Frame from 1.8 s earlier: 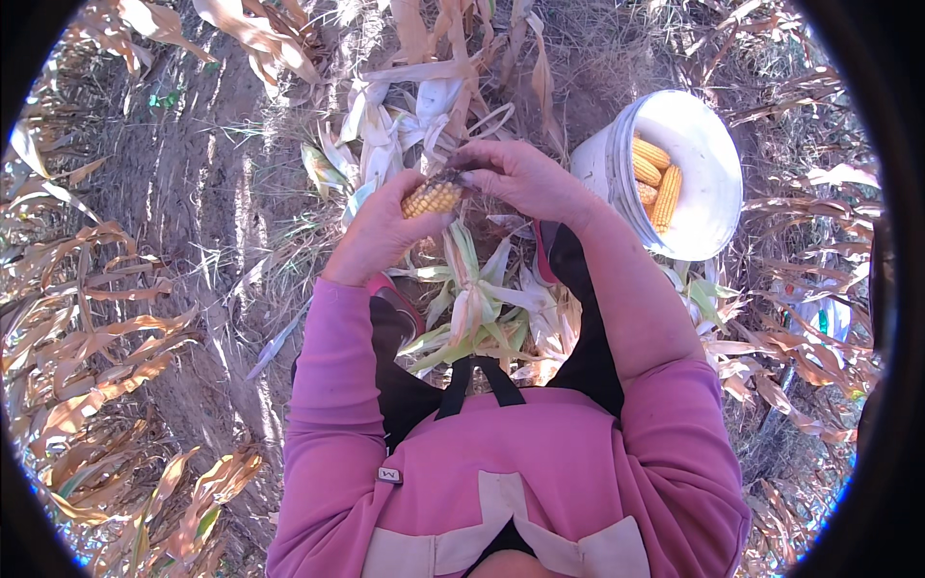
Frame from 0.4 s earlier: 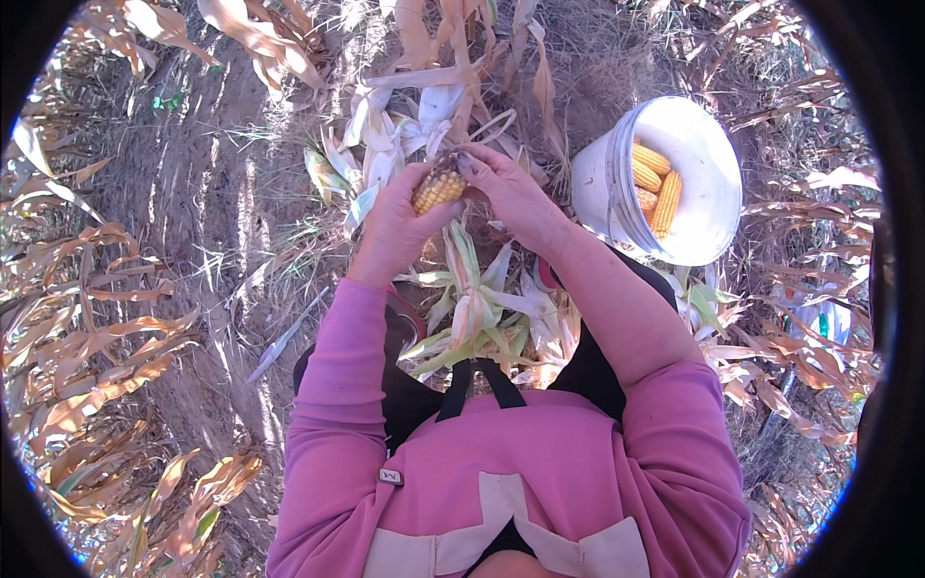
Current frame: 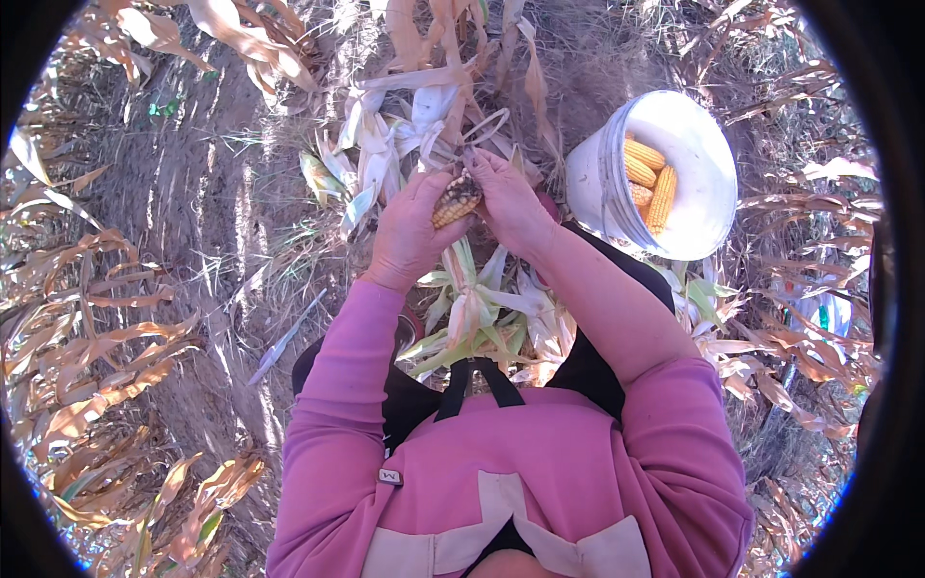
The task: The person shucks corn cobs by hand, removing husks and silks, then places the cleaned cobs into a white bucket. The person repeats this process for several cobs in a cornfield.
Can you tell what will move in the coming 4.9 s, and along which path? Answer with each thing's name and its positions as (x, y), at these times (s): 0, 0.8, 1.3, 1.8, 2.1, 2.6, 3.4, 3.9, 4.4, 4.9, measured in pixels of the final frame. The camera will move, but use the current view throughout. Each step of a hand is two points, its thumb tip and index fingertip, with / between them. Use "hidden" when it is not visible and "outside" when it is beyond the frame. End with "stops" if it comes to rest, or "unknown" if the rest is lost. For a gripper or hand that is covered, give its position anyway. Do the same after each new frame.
yellow corn cob with dark tip: (455, 202) (428, 177) (421, 184) (427, 180) (431, 182) (437, 187) (434, 192) (423, 195) (422, 200) (524, 99)
left hand: (460, 214)/(451, 172) (441, 190)/(430, 151) (426, 174)/(420, 153) (440, 192)/(414, 157) (448, 198)/(422, 166) (443, 204)/(426, 164) (446, 214)/(432, 177) (435, 220)/(421, 181) (445, 191)/(431, 167) (416, 157)/(427, 149)
right hand: (468, 155)/(448, 158) (463, 165)/(455, 146) (462, 167)/(459, 153) (460, 166)/(450, 155) (460, 168)/(445, 165) (458, 181)/(451, 167) (461, 192)/(452, 175) (485, 170)/(483, 155) (462, 185)/(468, 157) (512, 116)/(526, 100)

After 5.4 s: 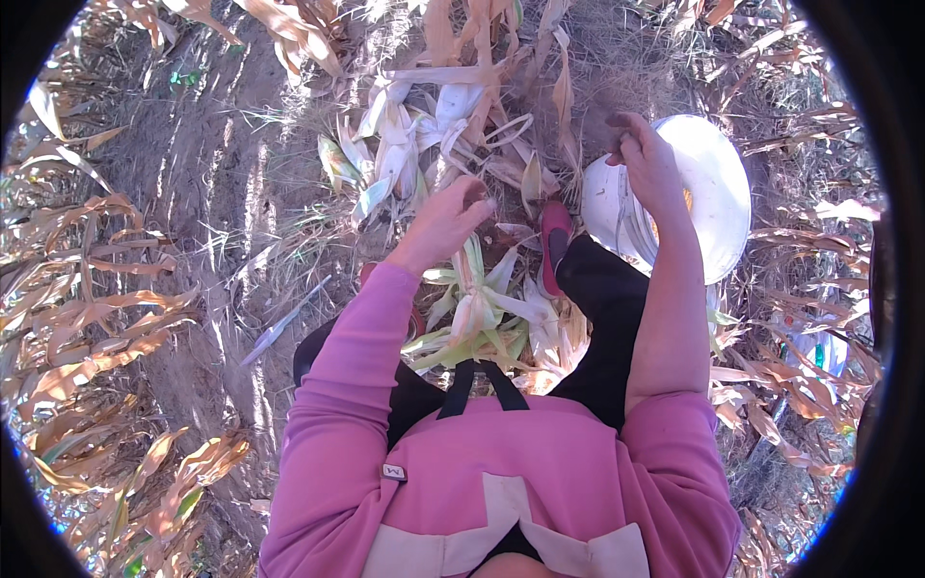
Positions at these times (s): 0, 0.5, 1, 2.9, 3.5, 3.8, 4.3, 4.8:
plump yellow corn cob: (395, 147) (395, 147) (392, 144) (459, 165) (423, 139) (468, 166) (476, 154) (485, 153)
pale dry corn husk: hidden hidden (394, 153) (466, 171) (435, 158) (473, 190) (486, 183) (492, 178)
left hand: (491, 204)/(480, 188) (454, 226)/(441, 219) (406, 199)/(394, 196) (393, 178)/(379, 153) (423, 137)/(422, 117) (476, 174)/(468, 141) (462, 157)/(469, 133) (466, 152)/(477, 140)
right hand: (623, 137)/(609, 121) (590, 157)/(584, 129) (574, 177)/(568, 151) (490, 215)/(492, 176) (475, 121)/(467, 105) (485, 125)/(483, 113) (506, 120)/(493, 112) (512, 114)/(505, 118)

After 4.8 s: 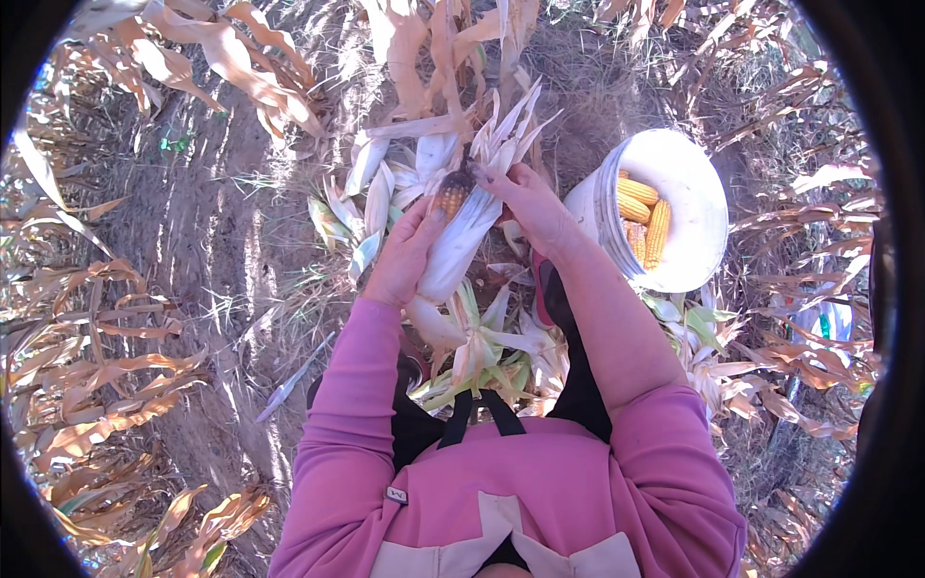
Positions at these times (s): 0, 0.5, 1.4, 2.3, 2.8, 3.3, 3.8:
plump yellow corn cob: (452, 218) (456, 231) (460, 208) (402, 197) (339, 186) (394, 194) (447, 199)
pale dry corn husk: (460, 241) (467, 252) (483, 231) (479, 221) (478, 210) (432, 305) (432, 305)
left hand: (441, 210)/(451, 196) (465, 241)/(462, 211) (455, 232)/(445, 188) (350, 188)/(379, 180) (283, 193)/(308, 178) (344, 179)/(362, 177) (420, 193)/(427, 197)
right hand: (478, 169)/(474, 171) (479, 186)/(473, 177) (491, 170)/(479, 170) (515, 155)/(500, 151) (522, 158)/(522, 164) (449, 249)/(453, 193) (457, 240)/(450, 206)

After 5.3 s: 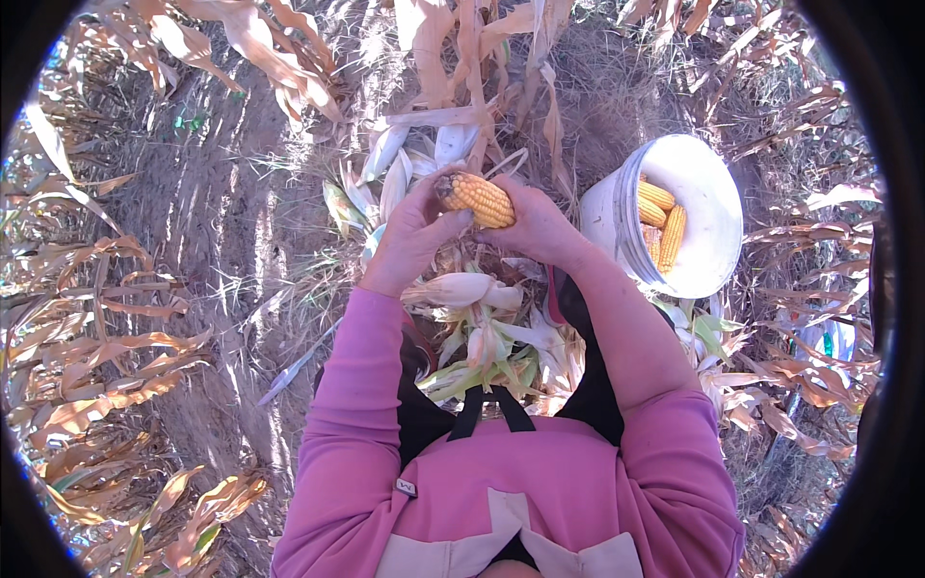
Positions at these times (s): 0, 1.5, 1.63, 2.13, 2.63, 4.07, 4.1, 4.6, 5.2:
plump yellow corn cob: (477, 199) (486, 195) (484, 199) (482, 204) (487, 209) (490, 216) (491, 216) (490, 217) (495, 201)
left hand: (464, 206)/(462, 170) (435, 196)/(443, 177) (436, 201)/(441, 184) (438, 197)/(435, 196) (435, 198)/(440, 202) (437, 201)/(447, 194) (437, 201)/(447, 195) (436, 205)/(436, 201) (434, 192)/(439, 196)
right hand: (480, 239)/(482, 193) (499, 218)/(508, 183) (500, 220)/(509, 188) (502, 228)/(510, 197) (503, 237)/(514, 204) (505, 244)/(494, 213) (505, 243)/(494, 212) (500, 240)/(497, 222) (502, 227)/(491, 192)

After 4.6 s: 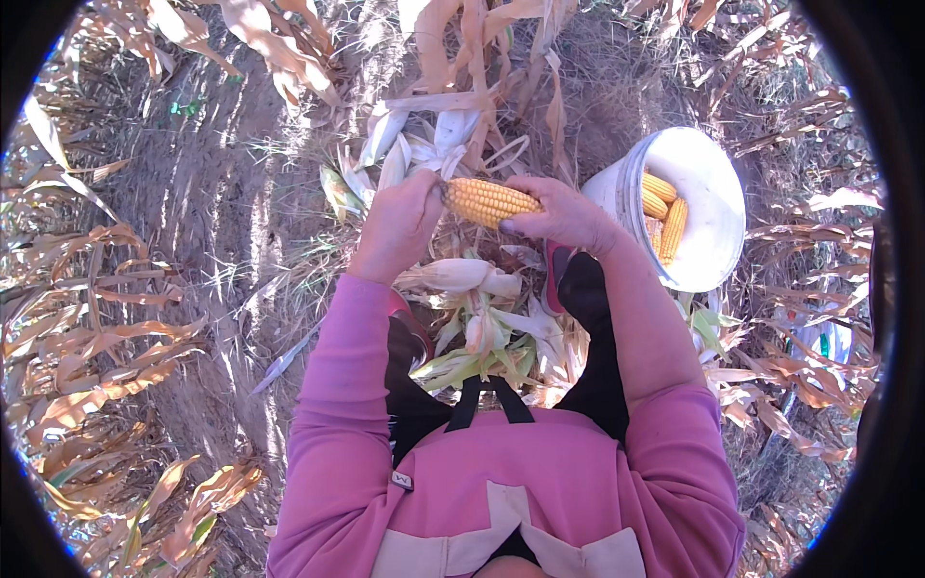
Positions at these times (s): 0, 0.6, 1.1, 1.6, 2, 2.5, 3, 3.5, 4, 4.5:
plump yellow corn cob: (491, 204) (497, 188) (497, 188) (662, 153) (664, 172) stops
corn ear in pale green husk: (395, 162) (395, 162) (395, 162) (395, 162) (395, 162) (395, 162) (395, 162) (387, 158) (410, 181) (478, 211)
left hand: (437, 190)/(437, 186) (435, 177)/(440, 181) (487, 199)/(483, 163) (392, 157)/(404, 163) (323, 163)/(336, 167) (382, 231)/(373, 235) (398, 238)/(388, 245) (398, 190)/(371, 190) (441, 213)/(422, 222) (439, 225)/(454, 173)
right hand: (502, 227)/(499, 209) (505, 214)/(493, 178) (518, 172)/(488, 201) (665, 145)/(638, 135) (580, 136)/(560, 145) (512, 247)/(503, 223) (516, 245)/(499, 210) (516, 250)/(503, 216) (506, 267)/(494, 233) (514, 235)/(512, 185)

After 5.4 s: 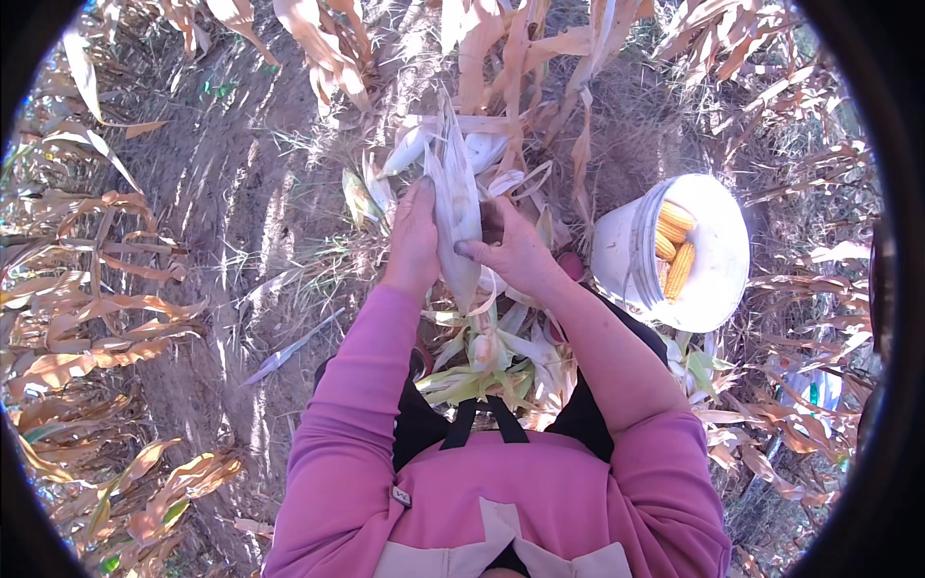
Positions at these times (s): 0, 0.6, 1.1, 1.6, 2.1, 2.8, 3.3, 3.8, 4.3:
corn ear in pale green husk: (457, 210) (485, 231) (477, 226) (483, 227) (489, 224) (544, 176) (509, 202) (503, 218) (428, 202)
left hand: (424, 180)/(449, 174) (470, 195)/(486, 192) (451, 190)/(473, 188) (462, 197)/(479, 200) (475, 197)/(487, 194) (400, 174)/(416, 184) (502, 223)/(474, 171) (506, 209)/(502, 183) (367, 166)/(390, 163)
right hand: (461, 245)/(474, 205) (513, 186)/(499, 183) (528, 177)/(516, 178) (518, 178)/(516, 164) (505, 197)/(506, 189) (599, 150)/(586, 147) (532, 173)/(528, 170) (523, 175)/(508, 182) (518, 207)/(517, 228)

